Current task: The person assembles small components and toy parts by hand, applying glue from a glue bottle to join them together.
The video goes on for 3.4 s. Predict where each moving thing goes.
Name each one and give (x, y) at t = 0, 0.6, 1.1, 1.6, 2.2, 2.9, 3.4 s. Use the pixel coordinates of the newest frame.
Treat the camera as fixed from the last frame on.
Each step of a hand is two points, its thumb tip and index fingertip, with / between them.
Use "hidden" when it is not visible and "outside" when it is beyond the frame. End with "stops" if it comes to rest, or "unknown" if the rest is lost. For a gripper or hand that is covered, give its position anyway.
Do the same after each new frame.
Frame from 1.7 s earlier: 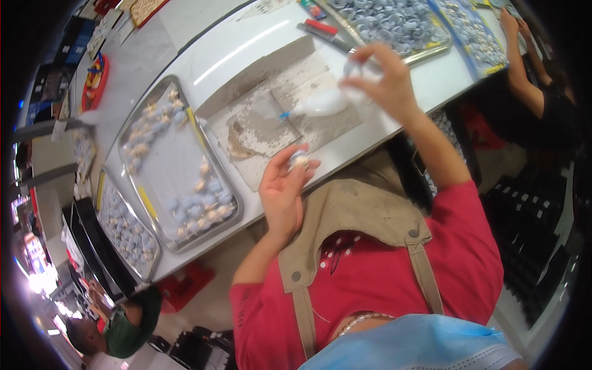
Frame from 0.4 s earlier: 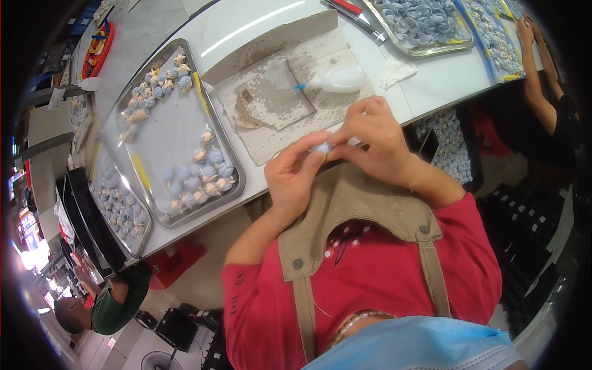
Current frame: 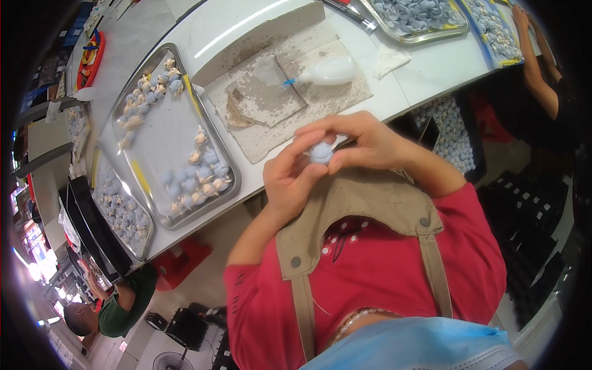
white glue bottle with blue nozzle: (327, 72) (327, 72) (327, 72) (318, 72) (322, 80) (373, 127) (363, 130)
cream and blue toy head: (320, 154) (324, 165) (293, 173) hidden hidden hidden hidden
small blue plastic shell: (322, 151) (326, 165) (293, 171) hidden hidden hidden hidden
cream and blue toy head: hidden hidden hidden hidden (193, 106) (308, 145) (305, 148)
left hand: (321, 164)/(320, 137) (324, 172)/(327, 154) (286, 174)/(279, 149) (179, 130)/(172, 130) (197, 112)/(188, 93) (313, 153)/(305, 130) (311, 156)/(303, 133)
right hand: (330, 173)/(305, 134) (331, 178)/(310, 149) (303, 171)/(282, 144) (329, 61)/(330, 43) (327, 95)/(334, 71) (361, 136)/(376, 109) (347, 140)/(365, 113)

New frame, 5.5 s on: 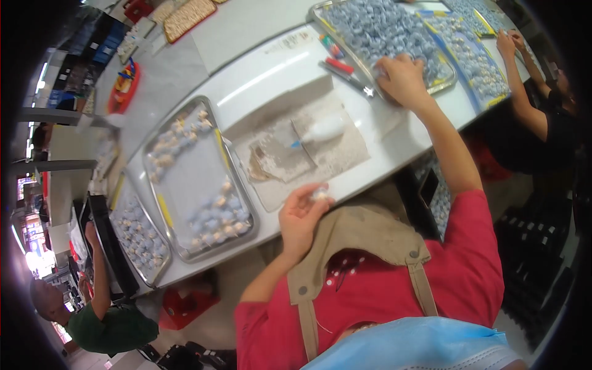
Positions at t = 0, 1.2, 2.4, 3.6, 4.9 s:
white glue bottle with blue nozzle: (324, 129) (324, 129) (324, 129) (324, 129) (366, 165)
cream and blue toy head: (319, 194) (315, 198) (329, 215) hidden hidden
small blue plastic shell: (378, 71) (317, 195) (330, 213) hidden hidden
left hand: (323, 201)/(318, 184) (317, 203)/(311, 182) (331, 225)/(329, 202) (216, 180)/(209, 173) (326, 201)/(321, 183)
right hand: (383, 71)/(379, 61) (329, 206)/(327, 192) (333, 222)/(319, 198) (354, 146)/(347, 138) (365, 166)/(367, 150)

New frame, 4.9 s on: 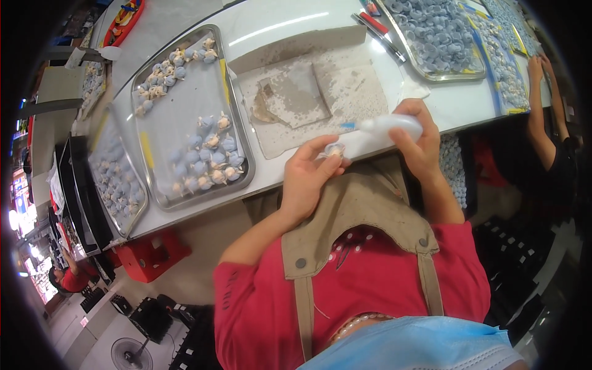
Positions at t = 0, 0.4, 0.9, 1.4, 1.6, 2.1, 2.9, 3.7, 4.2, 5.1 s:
white glue bottle with blue nozzle: (392, 127) (396, 151) (388, 152) (395, 149) (394, 148) (379, 105) (354, 84) stops
cream and blue toy head: (334, 152) (332, 153) (330, 154) (331, 152) (331, 152) (323, 148) (328, 147) (332, 148) (333, 155) (344, 165)
small blue plastic shell: hidden hidden hidden hidden hidden hidden (411, 37) (373, 90) (337, 151) (346, 164)
left hand: (337, 158)/(334, 137) (337, 162)/(331, 139) (336, 163)/(331, 141) (333, 158)/(329, 140) (334, 158)/(331, 140) (325, 153)/(316, 128) (330, 154)/(324, 130) (336, 158)/(331, 133) (335, 160)/(334, 135) (343, 175)/(344, 149)
right hand: (389, 129)/(393, 113) (381, 159)/(401, 136) (374, 158)/(393, 137) (379, 153)/(399, 136) (378, 153)/(398, 135) (374, 104)/(385, 96) (415, 38)/(413, 30) (387, 94)/(382, 82) (346, 162)/(347, 150) (354, 168)/(351, 137)

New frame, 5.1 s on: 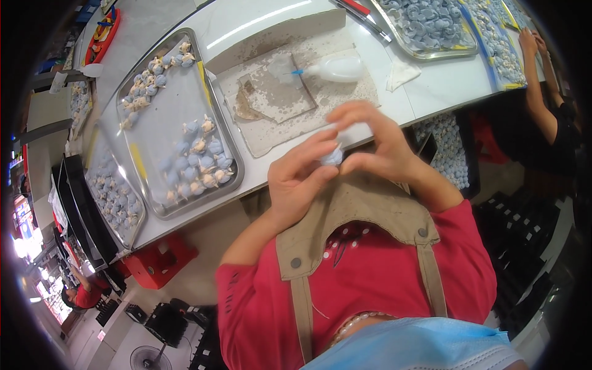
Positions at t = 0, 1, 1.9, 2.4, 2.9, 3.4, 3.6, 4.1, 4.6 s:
white glue bottle with blue nozzle: (338, 69) (338, 69) (338, 69) (337, 71) (386, 131) (372, 149) (370, 148) (378, 146) (376, 117)
cream and blue toy head: (331, 157) (338, 171) hidden hidden hidden hidden hidden hidden hidden
small blue plastic shell: (333, 155) (339, 170) hidden hidden hidden hidden hidden hidden hidden
cream and blue toy head: hidden hidden hidden (268, 126) (312, 143) (312, 149) (312, 149) (312, 148) (306, 146)
left hand: (331, 167)/(329, 140) (335, 178)/(339, 159) (161, 82)/(160, 71) (266, 138)/(267, 107) (318, 150)/(311, 128) (320, 158)/(310, 135) (320, 159)/(309, 135) (319, 157)/(306, 136) (311, 153)/(301, 133)
right hand: (342, 160)/(335, 127) (340, 180)/(324, 152) (361, 77)/(359, 67) (348, 79)/(351, 56) (378, 129)/(392, 110) (358, 154)/(378, 131) (358, 153)/(377, 130) (363, 147)/(384, 128) (366, 119)/(384, 103)

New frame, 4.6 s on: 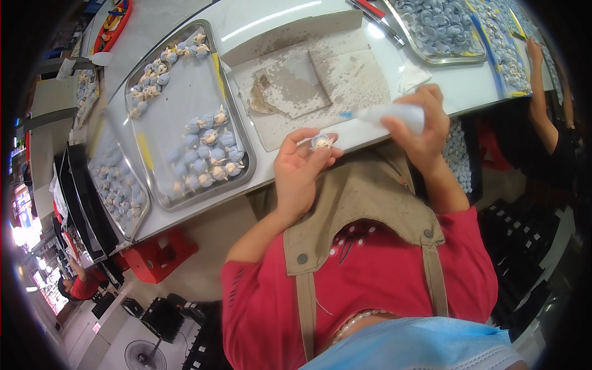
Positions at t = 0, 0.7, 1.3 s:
white glue bottle with blue nozzle: (393, 117) (357, 76) (357, 76)
cream and blue toy head: (321, 142) (347, 150) (346, 140)
left hand: (326, 149)/(316, 129) (344, 158)/(343, 136) (347, 151)/(345, 125)
right hand: (382, 118)/(399, 104) (413, 16)/(416, 12) (365, 123)/(359, 107)

